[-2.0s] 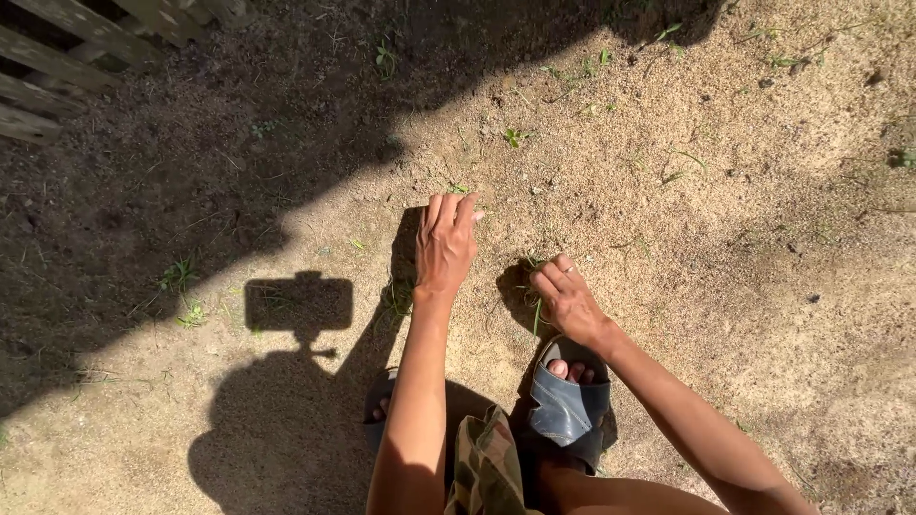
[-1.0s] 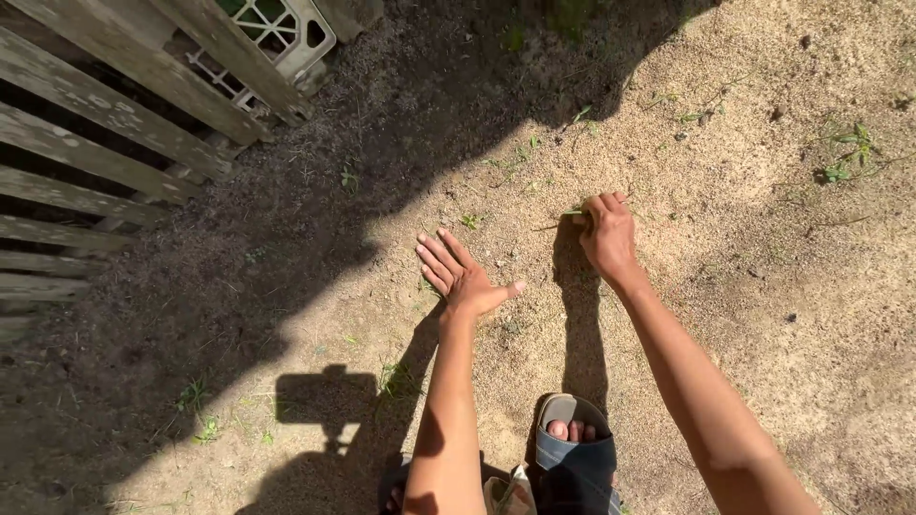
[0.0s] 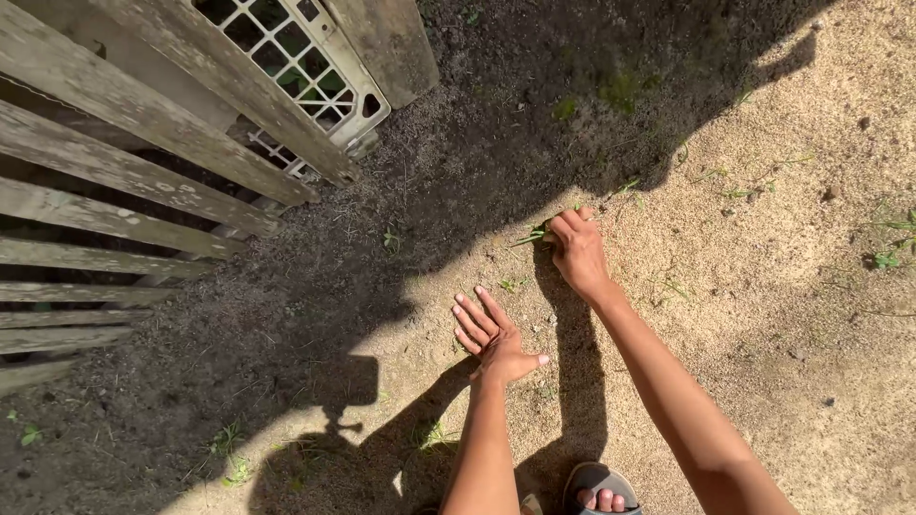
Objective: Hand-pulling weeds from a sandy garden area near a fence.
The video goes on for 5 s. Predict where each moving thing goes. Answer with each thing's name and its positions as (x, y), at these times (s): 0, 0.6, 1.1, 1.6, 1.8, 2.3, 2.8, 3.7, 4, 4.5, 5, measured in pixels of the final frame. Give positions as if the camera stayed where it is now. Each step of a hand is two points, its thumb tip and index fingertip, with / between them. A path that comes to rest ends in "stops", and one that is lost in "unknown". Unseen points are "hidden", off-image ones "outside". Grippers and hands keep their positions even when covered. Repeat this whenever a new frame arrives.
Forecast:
bunch of thin grass weeds: (540, 233) (576, 217) (572, 219) (561, 226) (537, 253) (576, 260) (630, 195) (676, 155) (639, 147) (685, 152) (684, 165)
right hand: (557, 236)/(554, 235) (598, 221)/(589, 225) (586, 229)/(582, 235) (581, 240)/(574, 240) (555, 247)/(544, 255) (590, 259)/(585, 254) (632, 200)/(634, 194) (683, 159)/(683, 138) (635, 134)/(638, 135) (669, 140)/(681, 132) (723, 140)/(704, 144)

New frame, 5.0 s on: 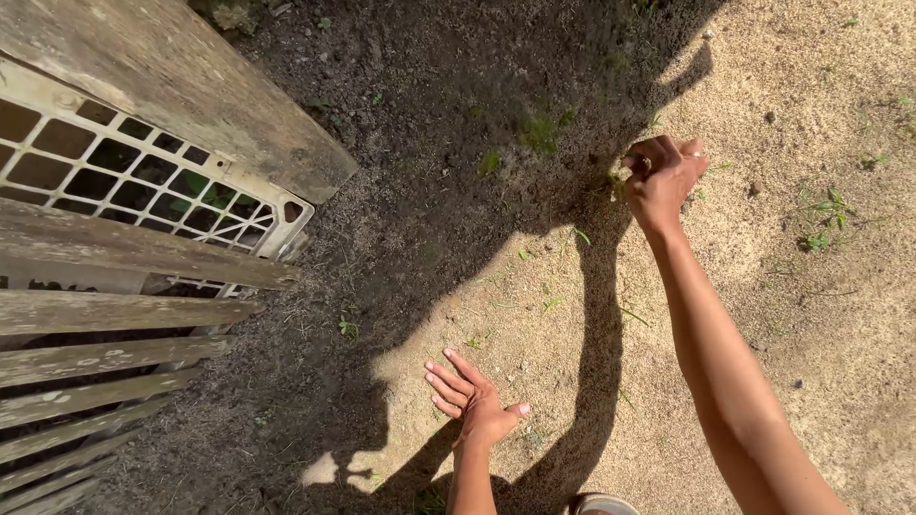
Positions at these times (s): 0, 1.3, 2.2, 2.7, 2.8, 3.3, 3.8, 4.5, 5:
bunch of thin grass weeds: (621, 177) (643, 206) stops
small grass tuft: (581, 235) hidden (593, 229) (601, 270) (608, 266) (598, 260) stops
right hand: (650, 150)/(634, 157) (646, 132)/(657, 125) (610, 229)/(592, 224) (587, 280)/(583, 259) (621, 284)/(653, 227) (638, 317)/(622, 311) (622, 331)/(609, 330) (642, 383)/(628, 379) (623, 396)/(612, 387)

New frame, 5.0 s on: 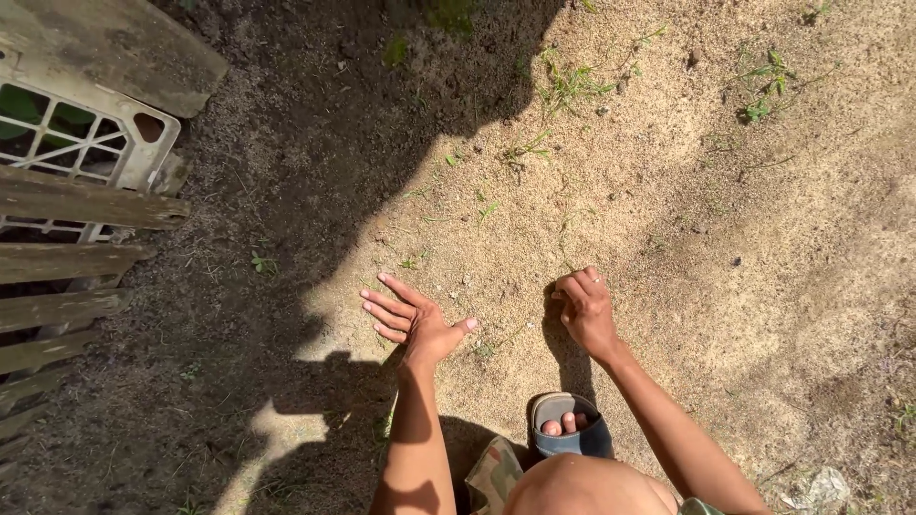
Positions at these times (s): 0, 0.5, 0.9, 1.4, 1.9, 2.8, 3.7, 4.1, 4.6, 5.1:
left hand: (480, 313)/(382, 281) (480, 311)/(382, 275) (494, 309)/(399, 275) (573, 212)/(556, 184) (547, 177)/(522, 112) (624, 208)/(646, 197) (627, 190)/(657, 168) (633, 172)/(651, 159) (641, 171)/(640, 148) (620, 172)/(621, 145)
right hand: (570, 296)/(558, 289) (581, 280)/(564, 279) (652, 245)/(640, 241) (700, 209)/(699, 200) (666, 230)/(666, 233) (678, 193)/(674, 196) (717, 172)/(711, 167) (720, 153)/(717, 159) (702, 140)/(701, 135) (709, 143)/(716, 141)

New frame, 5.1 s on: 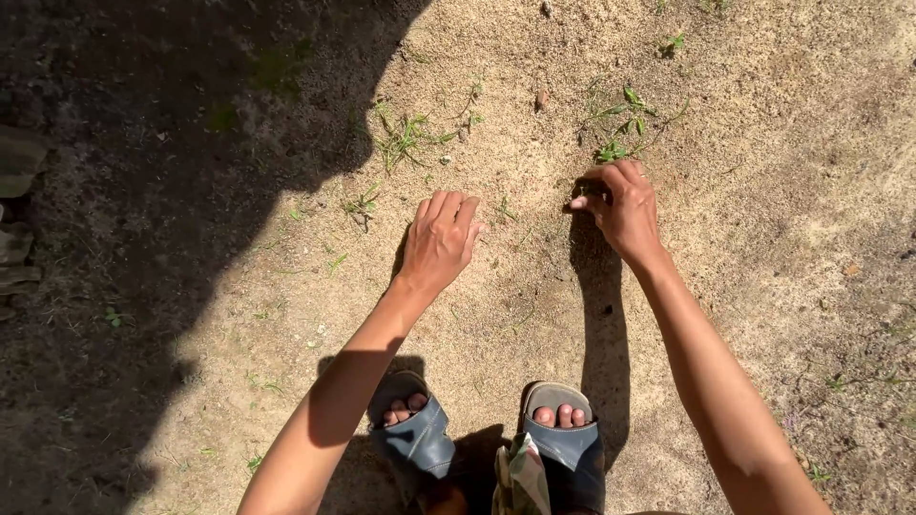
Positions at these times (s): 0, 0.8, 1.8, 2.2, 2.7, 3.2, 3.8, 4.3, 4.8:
bunch of thin grass weeds: (404, 140) (404, 140) (404, 140) (404, 140) (404, 122) (386, 139) (299, 130) stops
small grass tuft: (359, 206) (359, 206) (359, 206) (359, 206) (378, 194) (394, 184) (359, 174) stops
small broad-leaved weed: (611, 152) (611, 152) (583, 109) (594, 130) (593, 73) (500, 84) (497, 108) (477, 83) (461, 97)
left hand: (477, 226)/(474, 200) (453, 231)/(447, 202) (451, 232)/(444, 203) (425, 236)/(420, 205) (407, 150)/(395, 102) (378, 156)/(388, 145) (354, 198)/(313, 172) (380, 203)/(347, 179) (387, 133)/(364, 118)
right hand: (586, 180)/(591, 179) (639, 150)/(631, 157) (589, 119)/(579, 113) (601, 128)/(594, 130) (595, 64)/(589, 76) (523, 82)/(502, 89) (515, 96)/(496, 104) (497, 64)/(481, 73) (491, 93)/(461, 86)

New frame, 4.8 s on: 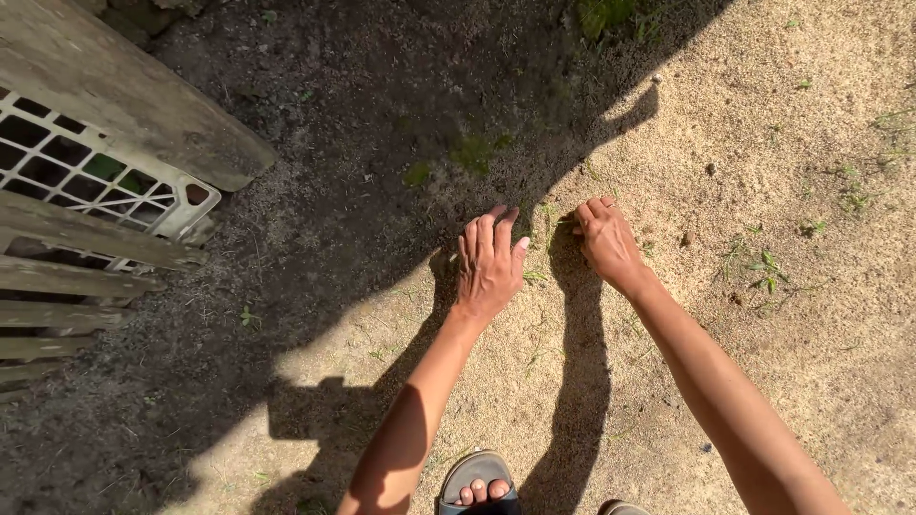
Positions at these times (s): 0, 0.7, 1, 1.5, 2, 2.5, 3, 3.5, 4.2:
small broad-leaved weed: (578, 225) (563, 216) (544, 206) stops
left hand: (522, 238)/(507, 219) (531, 191)/(538, 181) (524, 210)/(537, 201) (444, 263)/(425, 243) (438, 259)/(402, 239) (462, 263)/(410, 242) (463, 265)/(409, 246) (466, 264)/(412, 244) (481, 271)/(411, 248)
right hand: (606, 230)/(581, 216) (593, 222)/(579, 213) (606, 191)/(605, 186) (540, 211)/(530, 213) (526, 215)/(518, 212) (305, 127)/(299, 108) (252, 118)/(235, 107) (258, 142)/(246, 132) (256, 46)/(244, 36)

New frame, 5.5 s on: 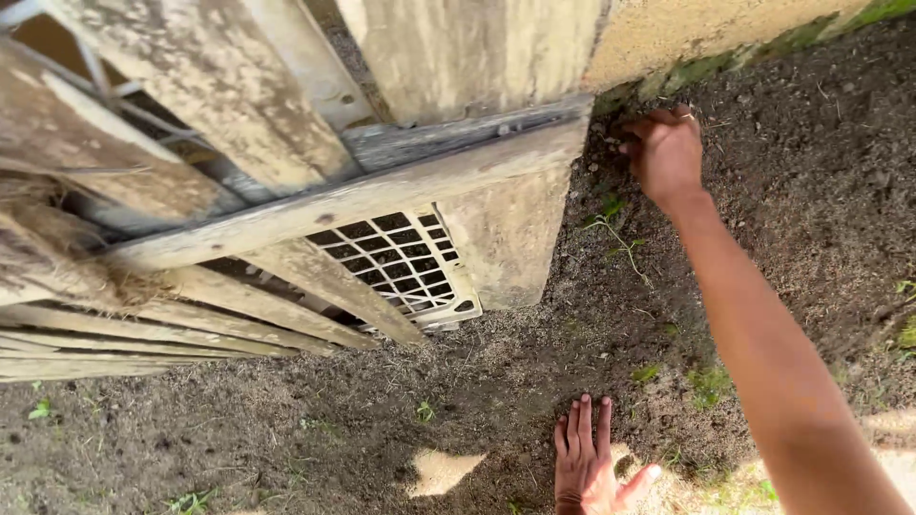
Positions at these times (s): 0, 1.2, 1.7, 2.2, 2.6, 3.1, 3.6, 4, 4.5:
mossy green weed clump: (907, 336) (907, 336) (907, 336) (907, 336) (907, 336) (907, 336) (903, 285) outside outside
left hand: (649, 466)/(599, 400) (644, 470)/(602, 402) (585, 426)/(594, 400) (634, 449)/(584, 387) (632, 449)/(590, 388) (637, 461)/(594, 397) (643, 451)/(594, 390) stops
right hand: (625, 136)/(623, 124) (554, 139)/(557, 143) (542, 192)/(520, 199) (688, 273)/(681, 282) (524, 181)/(514, 169) (521, 153)/(520, 163) (867, 285)/outside outside/(912, 281) (907, 320)/outside

